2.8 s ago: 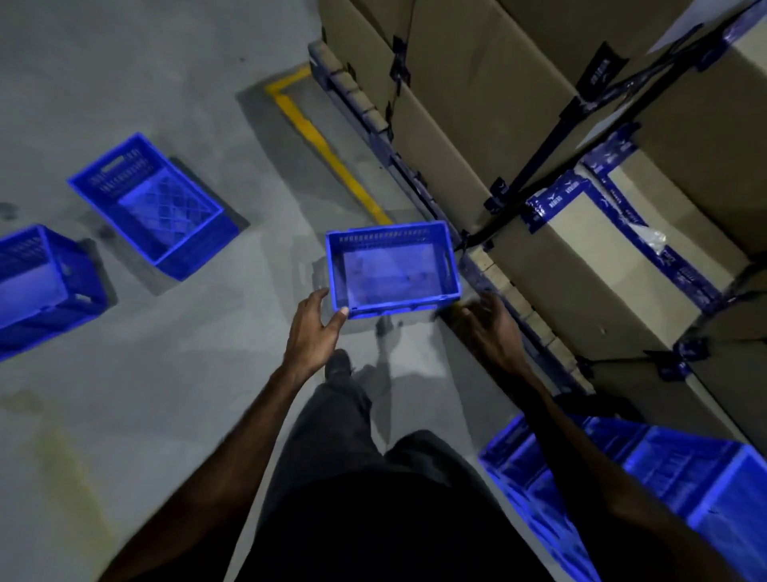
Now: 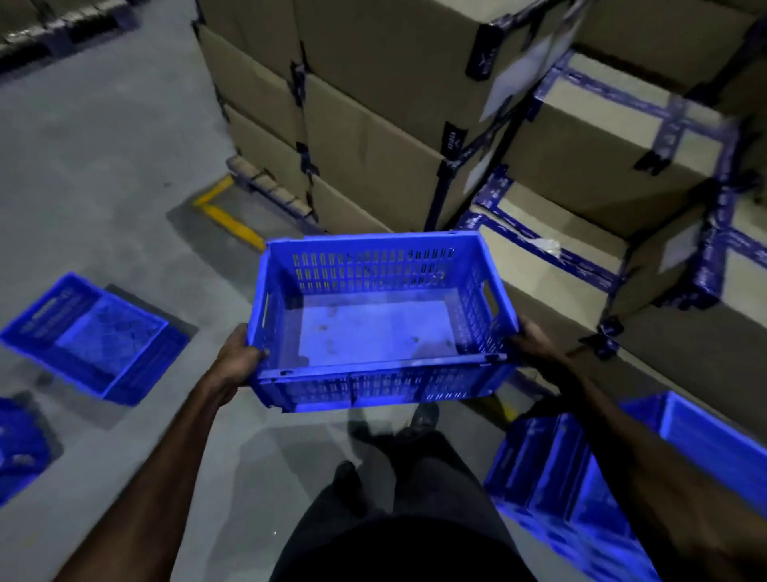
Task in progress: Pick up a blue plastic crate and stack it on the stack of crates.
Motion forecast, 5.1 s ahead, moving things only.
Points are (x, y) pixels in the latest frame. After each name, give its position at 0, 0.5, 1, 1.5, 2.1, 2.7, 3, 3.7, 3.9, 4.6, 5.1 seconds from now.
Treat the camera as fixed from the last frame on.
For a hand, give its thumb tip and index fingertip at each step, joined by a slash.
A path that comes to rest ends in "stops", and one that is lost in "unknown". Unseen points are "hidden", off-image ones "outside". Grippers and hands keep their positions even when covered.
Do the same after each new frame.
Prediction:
blue plastic crate with chipped rim: (380, 322) (437, 383) (513, 504) (473, 549) outside outside outside outside outside outside outside
left hand: (260, 356)/(263, 335) (307, 365)/(319, 348) (372, 416)/(392, 398) (339, 431)/(368, 408) (306, 509)/(341, 485) outside outside outside outside (733, 520)/(748, 504) (751, 510)/(737, 508)

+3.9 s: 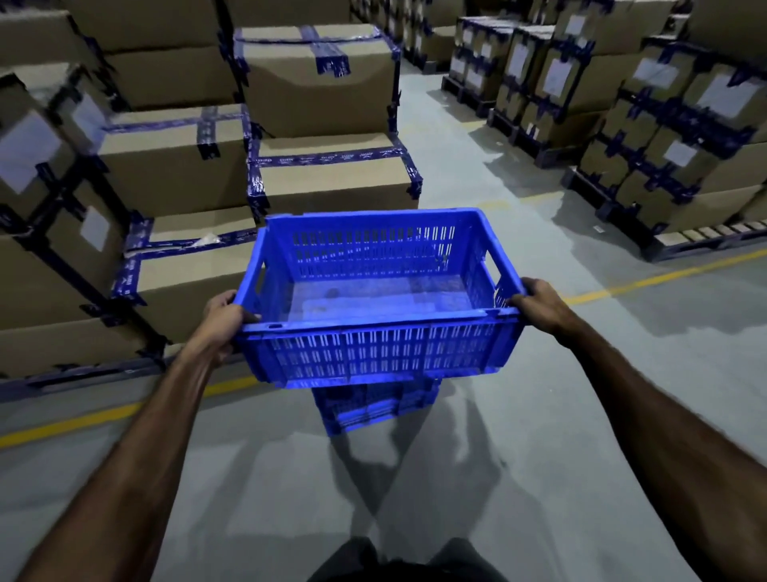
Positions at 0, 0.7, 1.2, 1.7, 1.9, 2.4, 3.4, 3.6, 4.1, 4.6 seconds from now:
blue plastic crate with chipped rim: (380, 298) (375, 252) (372, 251) (373, 252) (375, 253) (383, 252) stops
left hand: (256, 321)/(258, 303) (274, 289)/(276, 276) (276, 278)/(275, 282) (275, 285)/(272, 289) (279, 286)/(275, 289) (292, 294)/(288, 297) (292, 291)/(292, 294) stops
right hand: (512, 301)/(511, 302) (476, 266)/(470, 261) (467, 255)/(467, 263) (468, 260)/(472, 267) (468, 261)/(474, 269) (475, 252)/(480, 264) stops

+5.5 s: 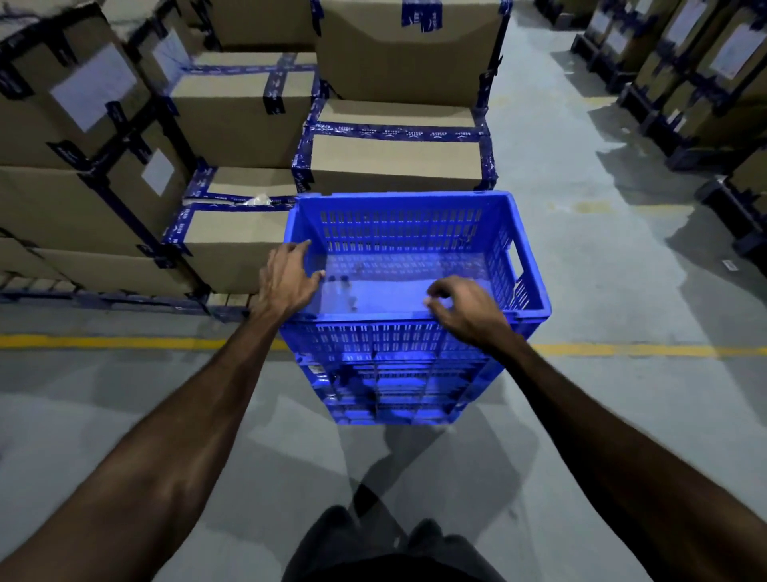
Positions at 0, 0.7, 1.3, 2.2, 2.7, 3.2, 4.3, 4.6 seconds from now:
left hand: (321, 272)/(304, 243) (405, 211)/(390, 201) (404, 212)/(389, 201) (337, 224)/(323, 191) (302, 272)/(289, 266) (294, 271)/(286, 271) (297, 294)/(271, 298) (306, 360)/(276, 351)
right hand: (428, 299)/(432, 297) (363, 326)/(388, 324) (364, 321)/(387, 316) (425, 267)/(434, 264) (514, 281)/(527, 284) (513, 278)/(526, 286) (541, 295)/(555, 296) (540, 332)/(551, 332)

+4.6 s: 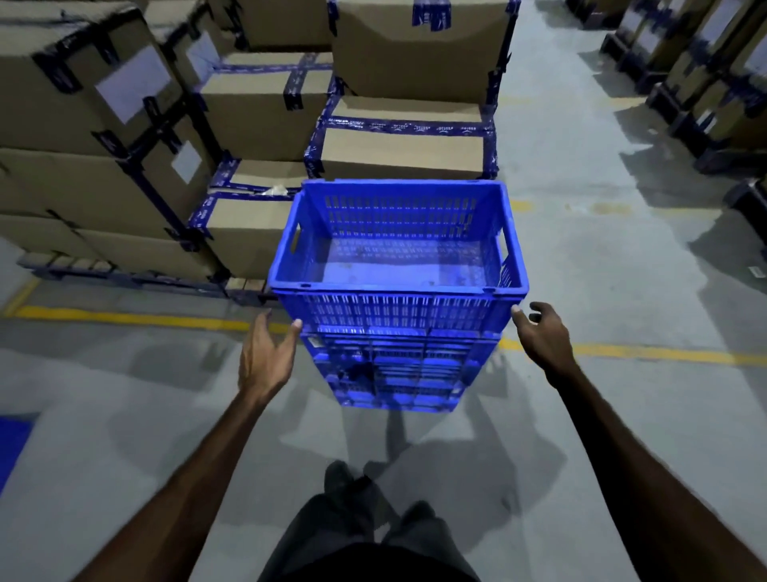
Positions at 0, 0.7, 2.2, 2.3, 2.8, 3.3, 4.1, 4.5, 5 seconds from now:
left hand: (297, 320)/(273, 313) (214, 493)/(190, 452) outside outside outside outside outside outside outside
right hand: (515, 307)/(529, 310) (377, 451)/(398, 424) outside outside outside outside outside outside outside

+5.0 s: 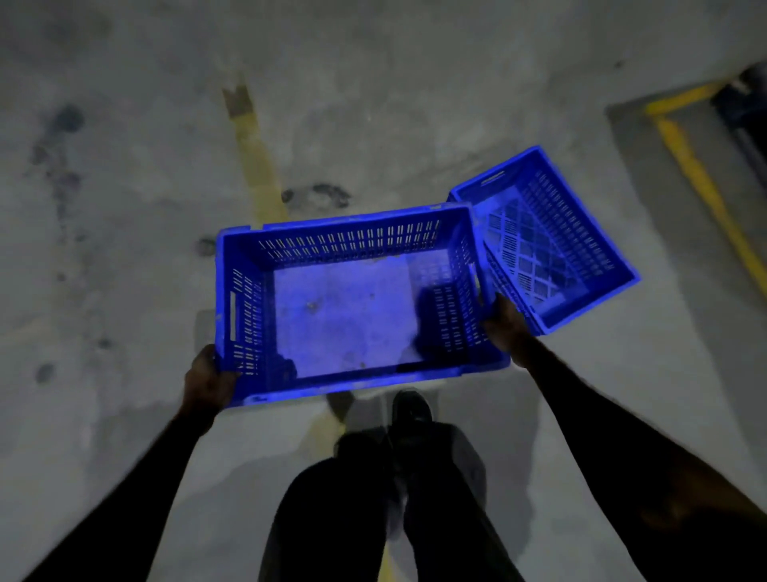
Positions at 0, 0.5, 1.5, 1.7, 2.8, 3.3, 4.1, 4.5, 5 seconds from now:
blue slotted plastic crate: (357, 305) (476, 410) outside hidden hidden hidden hidden hidden hidden
left hand: (235, 377)/(229, 356) (228, 485)/(231, 432) outside unknown
right hand: (478, 324)/(477, 302) outside/(717, 536) unknown

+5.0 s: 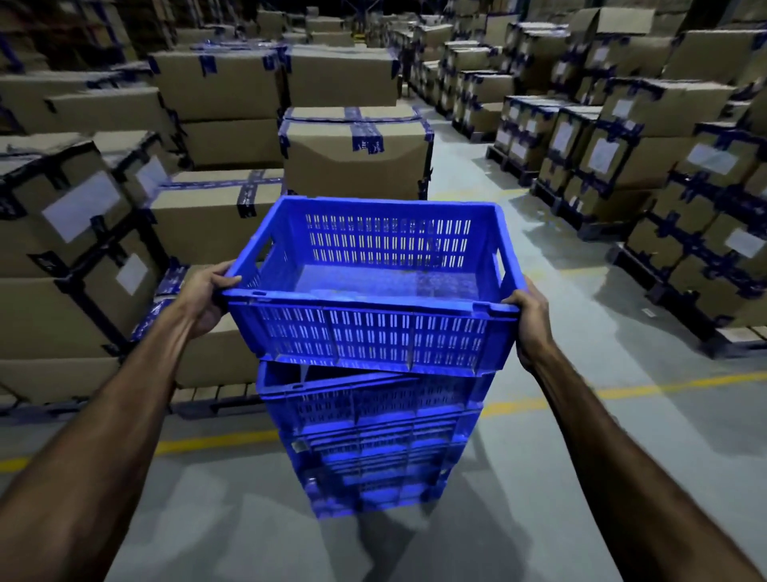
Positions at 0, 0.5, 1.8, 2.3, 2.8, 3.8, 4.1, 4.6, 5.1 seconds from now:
left hand: (238, 286)/(252, 264) (237, 285)/(252, 288) (259, 380)/(260, 348) (257, 401)/(256, 362) (263, 406)/(270, 355) (264, 387)/(264, 390) (263, 381)/(255, 395) (266, 383)/(263, 384) (234, 380)/(239, 376)
right hand: (507, 305)/(499, 286) (500, 315)/(496, 305) (479, 344)/(495, 325) (478, 343)/(496, 322) (481, 346)/(499, 324) (482, 356)/(495, 344) (480, 356)/(497, 348) (476, 354)/(497, 348) (470, 377)/(471, 375)

